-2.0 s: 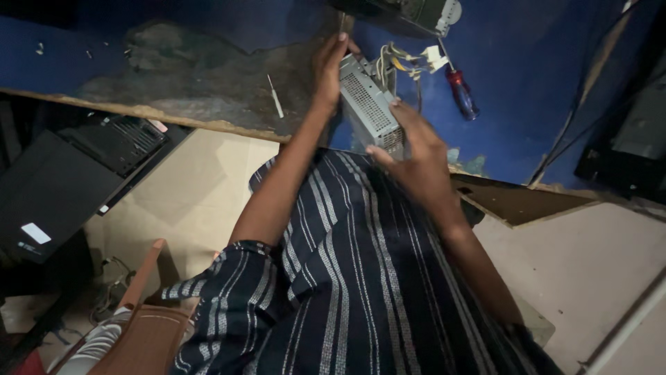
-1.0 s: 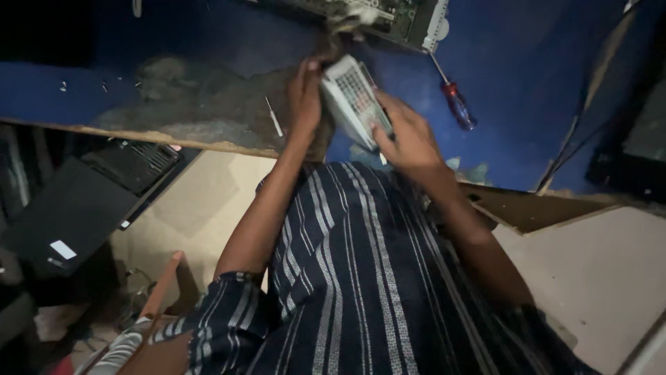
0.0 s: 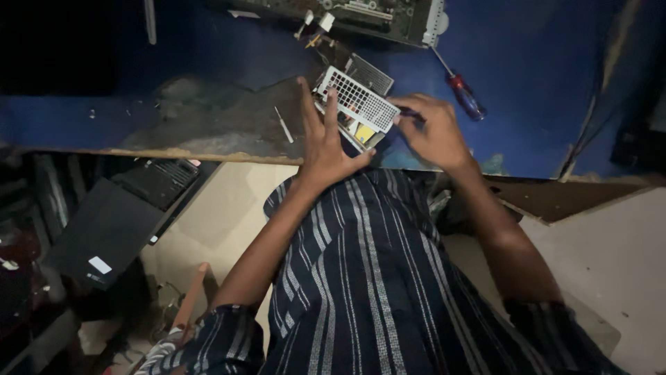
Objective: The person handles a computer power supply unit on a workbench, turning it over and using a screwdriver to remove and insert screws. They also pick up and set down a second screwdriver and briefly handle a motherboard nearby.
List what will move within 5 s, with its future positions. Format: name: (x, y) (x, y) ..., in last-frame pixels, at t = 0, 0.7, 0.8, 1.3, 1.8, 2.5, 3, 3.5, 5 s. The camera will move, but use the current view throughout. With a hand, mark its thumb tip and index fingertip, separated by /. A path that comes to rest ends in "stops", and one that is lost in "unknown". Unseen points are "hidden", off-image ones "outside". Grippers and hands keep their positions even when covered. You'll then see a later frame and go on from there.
silver power supply unit with cables: (355, 102) (364, 123) (362, 119) (380, 145) (364, 134) (351, 125) (347, 125) (344, 125) (371, 107)
left hand: (373, 151)/(329, 91) (332, 128)/(324, 97) (315, 114)/(313, 93) (347, 110)/(349, 103) (327, 85)/(335, 84) (312, 77)/(320, 73) (299, 84)/(307, 81) (283, 104)/(289, 92) (350, 145)/(333, 129)
right hand: (398, 122)/(389, 99) (362, 153)/(375, 102) (350, 145)/(362, 95) (392, 183)/(416, 136) (408, 160)/(398, 135) (391, 151)/(383, 122) (389, 144)/(381, 115) (377, 146)/(386, 114) (400, 124)/(400, 60)

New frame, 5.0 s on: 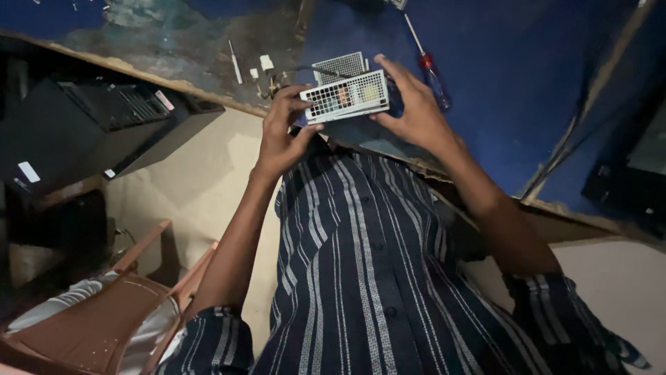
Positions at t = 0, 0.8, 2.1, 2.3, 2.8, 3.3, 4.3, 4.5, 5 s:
silver power supply unit with cables: (346, 94) (343, 96) (349, 87) (347, 86) (370, 97) (432, 109) (410, 102) stops
left hand: (319, 126)/(306, 105) (318, 127)/(305, 108) (326, 118)/(317, 91) (321, 114)/(314, 83) (349, 125)/(322, 90) (417, 146)/(404, 101) (390, 134)/(392, 102) stops
right hand: (371, 119)/(379, 56) (370, 118)/(378, 69) (375, 108)/(384, 61) (371, 110)/(383, 66) (399, 119)/(408, 72) (465, 129)/(468, 85) (415, 139)/(425, 98) (399, 136)/(404, 109) (398, 135)/(405, 110)

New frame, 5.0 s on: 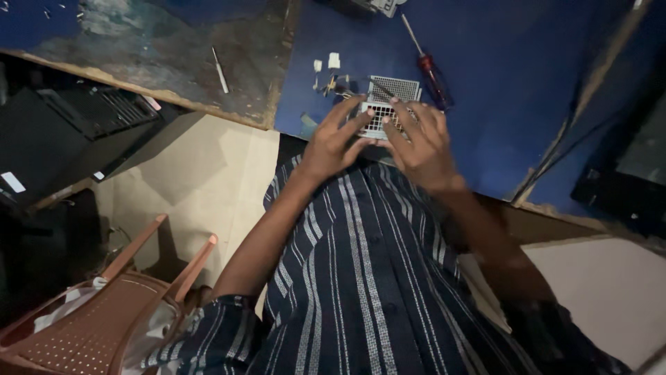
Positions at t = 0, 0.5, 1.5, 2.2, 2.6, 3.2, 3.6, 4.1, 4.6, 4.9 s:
silver power supply unit with cables: (391, 115) (386, 115) (383, 122) (386, 127) (386, 129) stops
left hand: (369, 140)/(370, 109) (365, 143)/(363, 108) (361, 143)/(361, 111) (409, 169)/(428, 127) (399, 167)/(417, 123) (400, 168)/(417, 124) (400, 168)/(418, 127) (402, 166)/(416, 131) (401, 163)/(418, 119) (354, 149)/(348, 107)
right hand: (380, 143)/(386, 119) (371, 141)/(381, 118) (372, 159)/(379, 109) (402, 160)/(429, 124) (401, 161)/(431, 134) (430, 143)/(429, 136) (428, 149)/(425, 140) (424, 150)/(427, 136) (404, 170)/(432, 131) (406, 173)/(423, 143)

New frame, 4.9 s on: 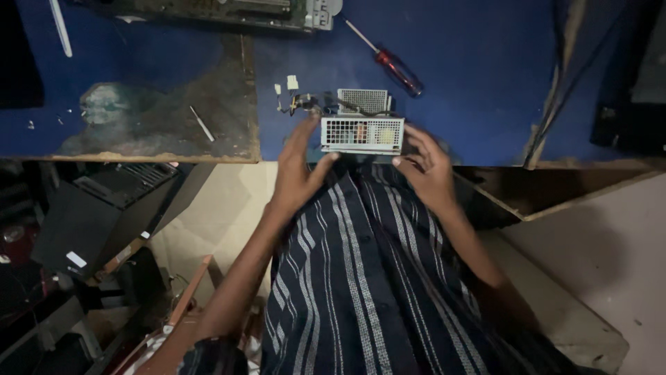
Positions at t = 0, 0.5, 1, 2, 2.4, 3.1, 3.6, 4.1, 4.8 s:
silver power supply unit with cables: (362, 128) (361, 129) (362, 118) (364, 119) (363, 115) stops
red and blue handled screwdriver: (384, 58) (384, 58) (384, 58) (384, 58) (384, 58) (505, 104) (476, 100) (482, 94) (478, 117)
left hand: (332, 152)/(314, 115) (335, 151)/(317, 115) (338, 150)/(318, 113) (347, 150)/(330, 112) (394, 141)/(379, 97) (392, 136)/(376, 94) stops
right hand: (395, 160)/(405, 126) (399, 158)/(401, 124) (387, 133)/(402, 91) (401, 128)/(401, 98) (406, 84)/(425, 59) (580, 121)/(576, 116) (544, 97)/(549, 87) (556, 78)/(555, 69) (555, 106)/(556, 98)

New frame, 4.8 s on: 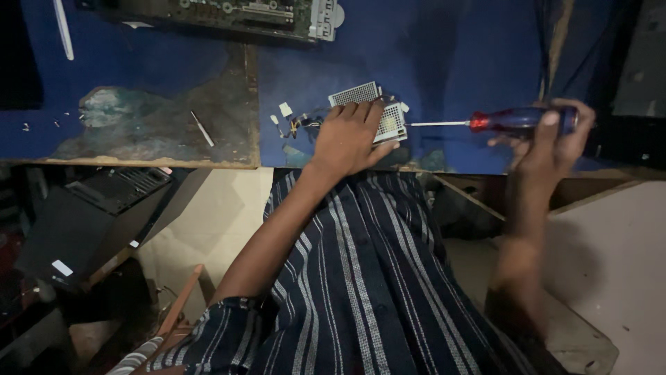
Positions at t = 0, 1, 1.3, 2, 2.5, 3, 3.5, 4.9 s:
red and blue handled screwdriver: (483, 123) (448, 83) (439, 81) stops
long green handled screwdriver: hidden hidden hidden (49, 4) (515, 170) (534, 138) (523, 133) (435, 127)
left hand: (394, 143)/(379, 102) (178, 75)/(177, 73) (138, 33)/(123, 30) (165, 99)/(168, 101) (371, 200)/(377, 199) (397, 136)/(379, 88) (395, 131)/(378, 89) (391, 135)/(374, 95)
right hand: (552, 115)/(551, 108) (447, 112)/(467, 103) (460, 123)/(482, 107) (489, 95)/(499, 84) (569, 155)/(557, 143) (571, 142)/(579, 132) (558, 133)/(567, 125) (429, 130)/(434, 119)

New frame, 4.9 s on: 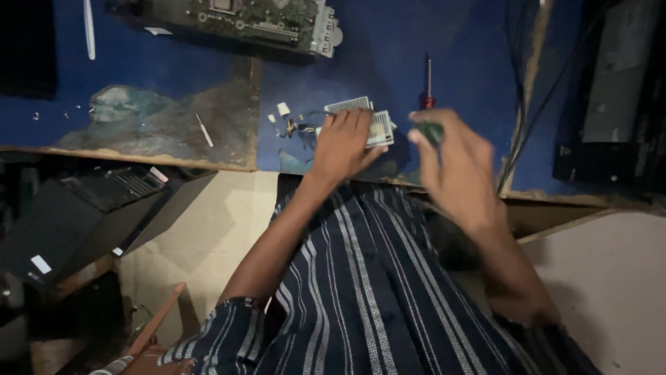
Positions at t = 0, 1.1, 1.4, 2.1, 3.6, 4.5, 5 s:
long green handled screwdriver: (423, 129) (493, 149) (491, 149) (432, 129) (468, 121) stops
left hand: (384, 151)/(370, 113) (380, 152)/(370, 113) (383, 153)/(371, 113) (384, 154)/(370, 115) (319, 151)/(315, 128) (323, 150)/(316, 125) (329, 156)/(319, 130)
right hand: (418, 137)/(423, 129) (520, 152)/(531, 144) (518, 149)/(527, 148) (443, 141)/(444, 131) (396, 145)/(395, 121) (386, 147)/(393, 121) (385, 137)/(389, 118)

